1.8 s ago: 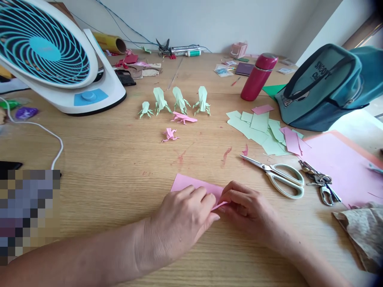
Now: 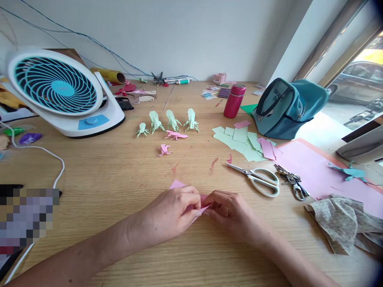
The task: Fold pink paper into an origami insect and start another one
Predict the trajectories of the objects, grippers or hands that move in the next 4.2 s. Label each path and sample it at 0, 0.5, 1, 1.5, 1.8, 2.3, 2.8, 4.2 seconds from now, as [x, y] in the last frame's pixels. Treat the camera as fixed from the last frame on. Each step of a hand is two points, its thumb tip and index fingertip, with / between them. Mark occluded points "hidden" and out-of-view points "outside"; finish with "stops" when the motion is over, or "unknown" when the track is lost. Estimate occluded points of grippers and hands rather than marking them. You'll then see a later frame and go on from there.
pink paper sheet: [200, 204] [201, 198] [195, 205] [193, 207] [194, 205] [203, 201] [204, 197] [208, 197]
left hand: [203, 208]/[197, 219] [206, 206]/[197, 210] [200, 199]/[194, 205] [198, 197]/[194, 201] [197, 193]/[193, 198] [202, 198]/[196, 204] [202, 197]/[196, 204] [204, 204]/[196, 215]
right hand: [206, 211]/[203, 212] [210, 207]/[207, 208] [214, 201]/[215, 204] [214, 198]/[216, 203] [215, 194]/[217, 195] [214, 194]/[213, 195] [217, 189]/[213, 190] [220, 187]/[219, 189]

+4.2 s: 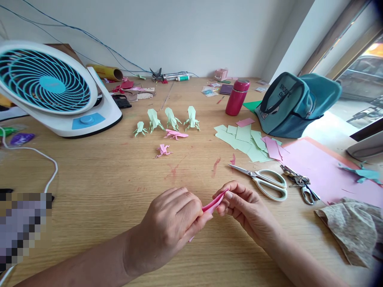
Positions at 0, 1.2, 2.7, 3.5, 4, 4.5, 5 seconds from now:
pink paper sheet: [212, 205] [211, 207] [195, 211] [193, 216] [192, 216] [190, 217] [190, 219]
left hand: [207, 213]/[199, 226] [205, 212]/[200, 224] [195, 194]/[190, 200] [198, 203]/[191, 201] [196, 202]/[193, 198] [196, 207]/[192, 197] [195, 209]/[189, 199]
right hand: [225, 193]/[223, 194] [226, 192]/[226, 197] [221, 198]/[223, 201] [222, 212]/[206, 210] [221, 213]/[206, 211] stops

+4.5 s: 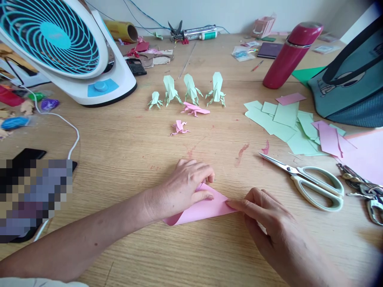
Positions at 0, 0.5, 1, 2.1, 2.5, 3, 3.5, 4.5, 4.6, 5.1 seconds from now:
pink paper sheet: [205, 207] [205, 209] [208, 203] [200, 196] [200, 197] [199, 197] [199, 197] [199, 199] [199, 199] [196, 196]
left hand: [212, 197]/[209, 186] [211, 199]/[205, 187] [199, 206]/[201, 208] [206, 227]/[216, 203] [208, 234]/[220, 202] [209, 238]/[214, 203] [210, 237]/[215, 203] [211, 240]/[218, 204] [212, 238]/[218, 202] [216, 243]/[218, 202]
right hand: [245, 212]/[223, 205] [244, 212]/[224, 207] [244, 212]/[226, 207] [245, 215]/[228, 206] [255, 233]/[237, 212] [257, 241]/[230, 211] [253, 240]/[231, 216] stops

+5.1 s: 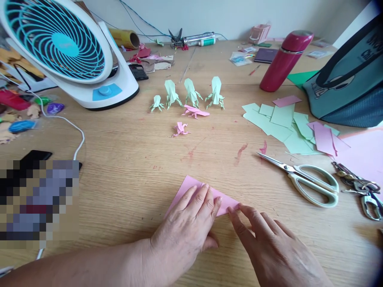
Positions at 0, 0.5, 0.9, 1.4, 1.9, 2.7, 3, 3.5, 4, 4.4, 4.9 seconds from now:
pink paper sheet: [197, 194] [197, 192] [194, 191] [194, 192] [200, 194] [195, 196] [194, 194] [195, 198] [194, 204] [194, 207] [201, 203]
left hand: [217, 240]/[218, 200] [212, 254]/[223, 202] [221, 266]/[224, 202] [222, 275]/[223, 204] [218, 275]/[225, 206] [216, 273]/[230, 208] [216, 276]/[226, 208] [204, 283]/[218, 212] outside/[195, 225] outside/[197, 232] outside/[206, 212]
right hand: [252, 235]/[231, 212] [260, 241]/[229, 217] [246, 232]/[224, 213] [234, 238]/[223, 210] [233, 247]/[222, 212] [222, 198]/[204, 180] [220, 201]/[202, 181] [218, 203]/[199, 185] [220, 201]/[199, 182] [221, 201]/[199, 183] [224, 215]/[207, 194]

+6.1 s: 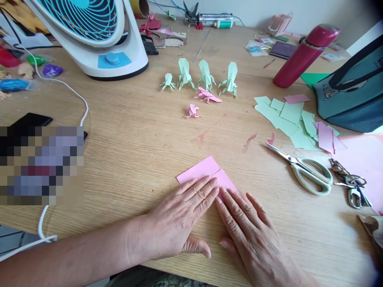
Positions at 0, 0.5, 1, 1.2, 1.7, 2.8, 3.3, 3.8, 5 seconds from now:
pink paper sheet: [209, 176] [211, 175] [214, 181] [211, 178] [211, 181] [215, 218] [203, 278] [287, 168] [260, 137]
left hand: [215, 263]/[220, 189] [214, 263]/[223, 194] [211, 261]/[221, 193] [211, 262]/[223, 194] [225, 260]/[240, 201] [196, 233]/[194, 179] [220, 140]/[224, 145] [295, 121]/[290, 143] [252, 136]/[241, 149]
right hand: [222, 235]/[216, 203] [229, 233]/[224, 202] [245, 240]/[257, 206] [226, 238]/[232, 203] [227, 234]/[237, 204] [229, 278]/[246, 259] outside [312, 207]/[296, 202] [258, 164]/[243, 172]

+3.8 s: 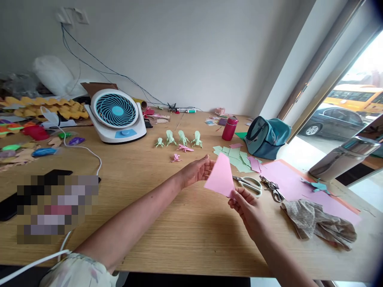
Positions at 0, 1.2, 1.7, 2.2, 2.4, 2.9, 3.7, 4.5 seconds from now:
pink paper sheet: [221, 176] [211, 166] [215, 168] [216, 168] [216, 168] [218, 169] [210, 163] [213, 167]
left hand: [212, 155]/[221, 166] [206, 165]/[205, 174] [215, 181]/[210, 185] [208, 168]/[202, 173] [204, 164]/[198, 170] [206, 166]/[201, 171] [205, 166]/[200, 171] [203, 163]/[198, 169]
right hand: [232, 190]/[232, 194] [212, 179]/[209, 188] [209, 186]/[215, 191] [210, 185]/[217, 194] [210, 186]/[216, 194] [212, 183]/[217, 193] [212, 180]/[215, 190] [218, 178]/[218, 182]

